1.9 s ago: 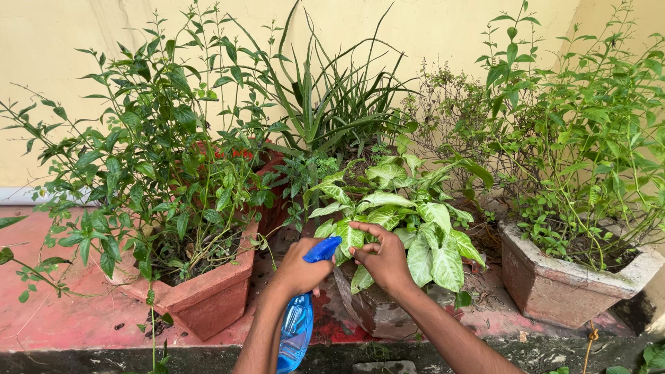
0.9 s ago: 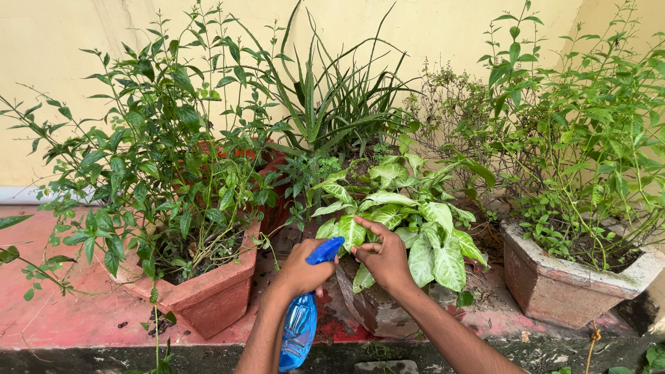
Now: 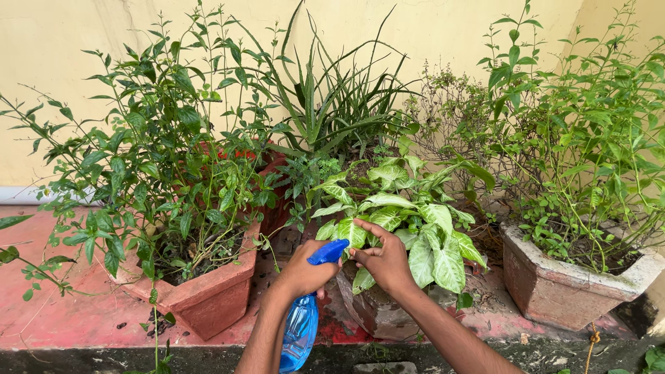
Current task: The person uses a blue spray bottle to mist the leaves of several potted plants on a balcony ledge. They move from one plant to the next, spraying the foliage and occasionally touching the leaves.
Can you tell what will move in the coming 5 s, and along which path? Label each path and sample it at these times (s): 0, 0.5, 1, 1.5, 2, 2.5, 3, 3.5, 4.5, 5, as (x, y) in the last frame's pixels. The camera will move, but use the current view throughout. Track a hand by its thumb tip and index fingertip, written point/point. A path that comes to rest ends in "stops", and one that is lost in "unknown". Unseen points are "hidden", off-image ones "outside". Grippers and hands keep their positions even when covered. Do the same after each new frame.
blue spray bottle: (303, 314) (308, 314) (319, 321) (328, 324) (321, 322) (329, 325) (335, 326) stops
left hand: (336, 266)/(338, 266) (344, 273)/(347, 271) (358, 289)/(367, 284) (363, 289)/(367, 284) (355, 288)/(356, 284) (362, 290)/(362, 286) (367, 292)/(369, 287) (368, 290)/(369, 283) (372, 277)/(373, 280) (369, 279)/(371, 279)
right hand: (352, 253)/(355, 219) (373, 233)/(373, 218) (393, 276)/(381, 271) (394, 275)/(402, 241) (389, 246)/(390, 252) (392, 255)/(385, 253) (388, 264)/(384, 240) (385, 264)/(379, 250) (388, 260)/(386, 253) (390, 255)/(382, 250)

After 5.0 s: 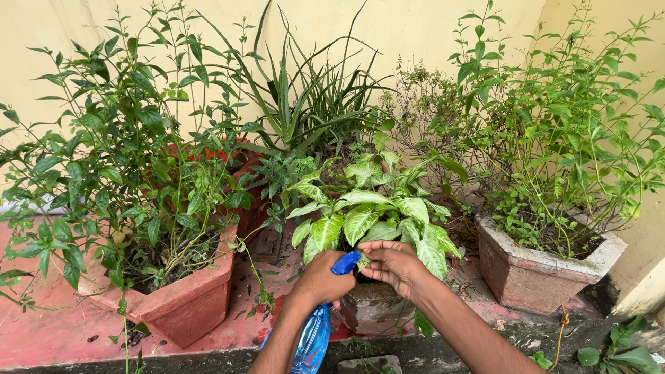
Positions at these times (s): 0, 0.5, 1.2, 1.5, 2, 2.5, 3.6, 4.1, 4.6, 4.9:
right hand: (368, 252)/(359, 247) (367, 257)/(361, 244) (366, 259)/(360, 242) (364, 259)/(359, 243) (364, 261)/(359, 245) (363, 260)/(357, 246) (368, 237)/(364, 233) (367, 256)/(363, 237) stops

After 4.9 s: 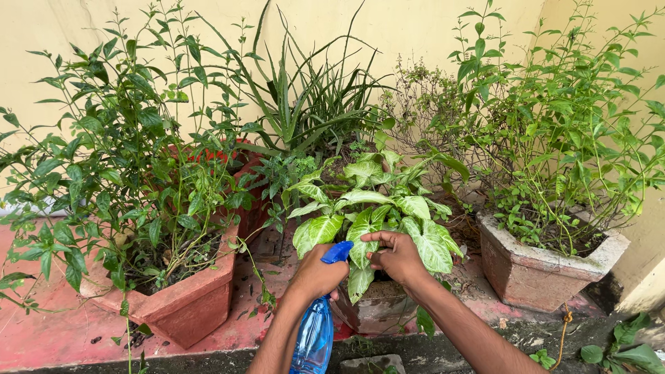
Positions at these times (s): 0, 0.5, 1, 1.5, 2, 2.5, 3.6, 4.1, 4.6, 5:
blue spray bottle: (316, 316) (314, 316) (316, 317) (318, 318) (320, 318) (318, 319) (317, 318) (317, 307) (362, 289) (399, 283)
left hand: (340, 266)/(344, 267) (338, 266)/(340, 268) (343, 269)/(344, 267) (352, 276)/(350, 279) (350, 270)/(350, 274) (345, 268)/(348, 273) (341, 268)/(343, 271) (340, 252)/(341, 252) (382, 242)/(386, 232) (415, 238)/(416, 222)
right hand: (370, 256)/(362, 240) (369, 256)/(361, 240) (370, 257)/(366, 231) (367, 256)/(359, 242) (366, 257)/(360, 241) (368, 255)/(363, 238) (372, 252)/(367, 235) (370, 250)/(366, 232) (387, 244)/(388, 222) (413, 242)/(408, 221)

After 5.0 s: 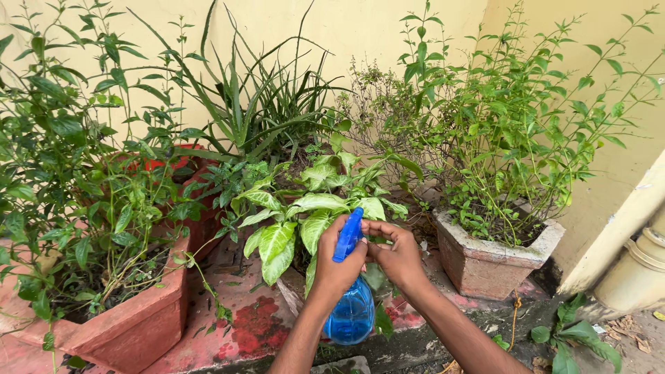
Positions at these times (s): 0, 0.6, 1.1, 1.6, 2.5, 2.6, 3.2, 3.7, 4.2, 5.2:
blue spray bottle: (349, 289) (368, 281) (358, 280) (354, 272) (331, 279) (327, 284) (322, 313) (323, 311) (326, 312) (337, 318)
left hand: (365, 242)/(364, 226) (395, 235)/(372, 214) (399, 263)/(361, 207) (353, 261)/(338, 204) (246, 223)/(248, 213) (251, 224)/(260, 215) (264, 236)/(254, 212) (258, 235)/(254, 211) (256, 237)/(247, 212) (262, 242)/(244, 210)
right hand: (366, 245)/(361, 225) (378, 253)/(373, 220) (362, 272)/(368, 222) (341, 244)/(357, 218) (312, 244)/(301, 229) (305, 247)/(293, 234) (291, 267)/(280, 262) (289, 268)/(278, 264) (294, 269)/(283, 265) (300, 273)/(292, 274)

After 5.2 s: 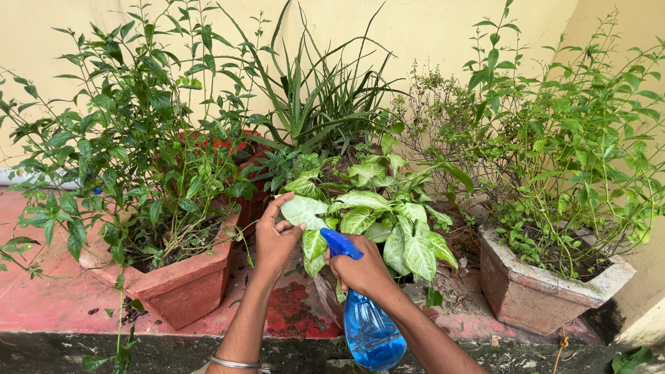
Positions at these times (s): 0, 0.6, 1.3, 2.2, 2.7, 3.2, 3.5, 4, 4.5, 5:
blue spray bottle: (369, 310) (376, 311) (376, 308) (330, 302) (306, 293) (291, 269) (296, 218) (315, 207) (335, 221) (341, 236)
left hand: (305, 227)/(292, 195) (301, 228)/(293, 197) (303, 232)/(296, 199) (261, 209)/(256, 195) (214, 206)/(180, 201) (194, 176)/(173, 151) (187, 133)/(174, 108) (183, 65)/(199, 60) (243, 120)/(248, 113) (217, 139)/(238, 131)
right hand: (339, 261)/(331, 261) (344, 262)/(339, 264) (347, 259)/(341, 259) (306, 259)/(293, 248) (287, 253)/(275, 238) (271, 223)/(258, 211) (271, 167)/(258, 155) (297, 166)/(284, 151) (315, 184)/(299, 163) (314, 193)/(300, 178)

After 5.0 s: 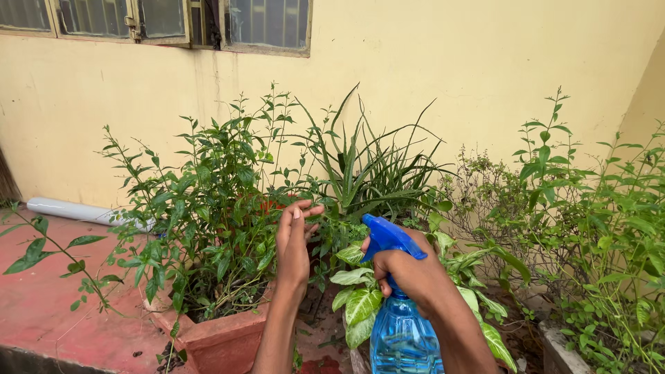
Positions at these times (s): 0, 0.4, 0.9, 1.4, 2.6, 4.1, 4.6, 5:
blue spray bottle: (401, 312) (396, 322) (394, 322) (393, 327) (389, 326) (384, 325) stops
left hand: (295, 208)/(311, 203) (291, 208)/(311, 206) (309, 214)/(316, 209) (309, 219)/(311, 206) (293, 212)/(321, 203) (306, 234)/(297, 222) (321, 256)/(295, 236) (330, 262)/(301, 239)
right hand: (378, 266)/(365, 250) (370, 275)/(355, 264) (369, 278)/(358, 268) (365, 283)/(354, 274) (360, 276)/(352, 271) (359, 281)/(346, 269) (354, 282)/(344, 280) (354, 277)/(354, 285)

